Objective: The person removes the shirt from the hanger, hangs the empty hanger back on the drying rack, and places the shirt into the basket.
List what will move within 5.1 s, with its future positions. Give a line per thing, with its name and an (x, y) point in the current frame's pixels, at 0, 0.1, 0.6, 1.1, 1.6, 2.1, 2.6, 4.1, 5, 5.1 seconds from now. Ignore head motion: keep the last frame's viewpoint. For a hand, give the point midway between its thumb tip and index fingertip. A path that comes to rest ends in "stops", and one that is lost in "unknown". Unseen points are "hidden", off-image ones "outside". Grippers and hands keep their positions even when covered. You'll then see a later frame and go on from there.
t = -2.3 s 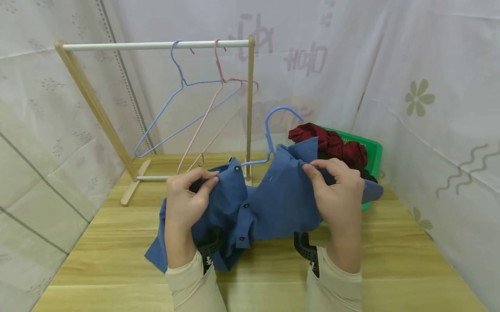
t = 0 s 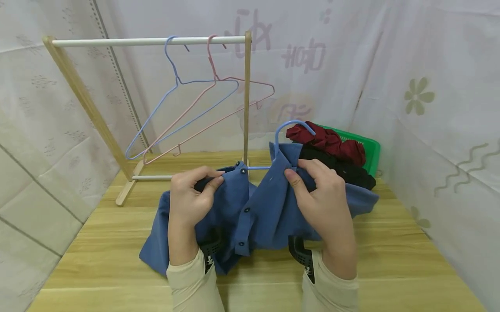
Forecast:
blue button-up shirt: (254, 212) (255, 212) (257, 211) (258, 205) (257, 206) (259, 206) (258, 198) (253, 226) (247, 228) (246, 227)
darker blue wire hanger: (271, 184) (275, 183) (283, 181) (297, 177) (298, 176) (300, 173) (305, 167) (265, 182) (252, 190) (251, 190)
left hand: (232, 177) (235, 176) (225, 172) (193, 164) (179, 159) (186, 167) (180, 162) (211, 167) (243, 182) (243, 183)
right hand: (302, 168) (302, 167) (315, 164) (329, 163) (330, 163) (332, 159) (334, 158) (293, 170) (273, 183) (269, 184)

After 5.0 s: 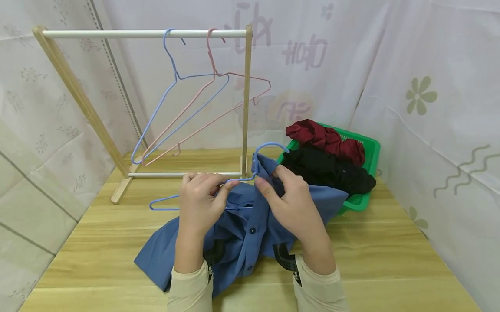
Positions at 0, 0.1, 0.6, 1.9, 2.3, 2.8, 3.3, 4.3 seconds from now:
blue button-up shirt: (246, 230) (246, 229) (247, 227) (258, 220) (255, 221) (246, 235) (241, 244) (242, 244)
darker blue wire hanger: (252, 191) (251, 190) (251, 188) (227, 174) (216, 168) (173, 146) (141, 119) hidden
left hand: (243, 183) (243, 183) (236, 183) (175, 181) (141, 177) (98, 185) (85, 187) unknown
right hand: (273, 184) (269, 185) (272, 183) (320, 172) (336, 169) (305, 181) (276, 222) (259, 118)

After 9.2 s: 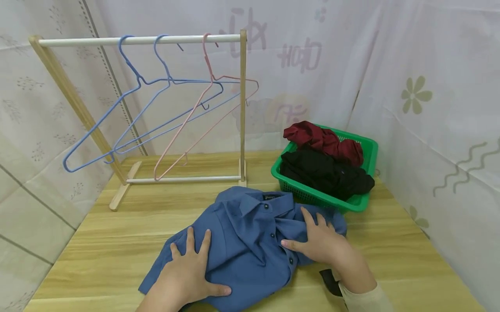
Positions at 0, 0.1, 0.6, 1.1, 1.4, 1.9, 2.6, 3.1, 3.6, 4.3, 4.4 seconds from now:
blue button-up shirt: (242, 246) (242, 246) (245, 244) (247, 244) (247, 244) (241, 238) (240, 240) (247, 245) (245, 251) (240, 213) (240, 213)
left hand: (227, 260) (221, 259) (232, 243) (249, 236) (251, 233) (260, 236) (254, 249) (249, 272) (241, 260) (252, 202) (259, 207)
right hand: (302, 226) (303, 228) (287, 232) (268, 244) (259, 248) (241, 252) (259, 261) (262, 251) (264, 248) (257, 208) (252, 216)

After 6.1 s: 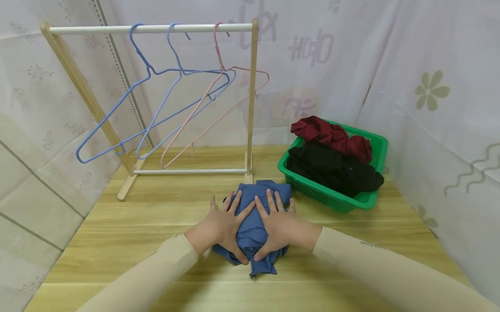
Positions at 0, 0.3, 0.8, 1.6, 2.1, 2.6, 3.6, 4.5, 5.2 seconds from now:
blue button-up shirt: (253, 225) (253, 225) (253, 225) (255, 232) (255, 229) (255, 233) (276, 177) (349, 121) (330, 159)

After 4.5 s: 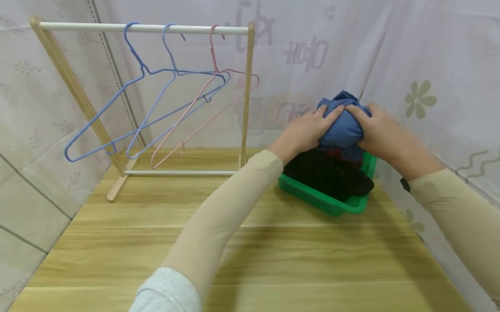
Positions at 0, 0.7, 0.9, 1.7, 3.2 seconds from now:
blue button-up shirt: (342, 126) (323, 163) (323, 163) (333, 155) (332, 163)
left hand: (344, 122) (323, 163) (323, 162) (337, 122) (335, 156)
right hand: (360, 122) (333, 174) (334, 172) (351, 140) unknown

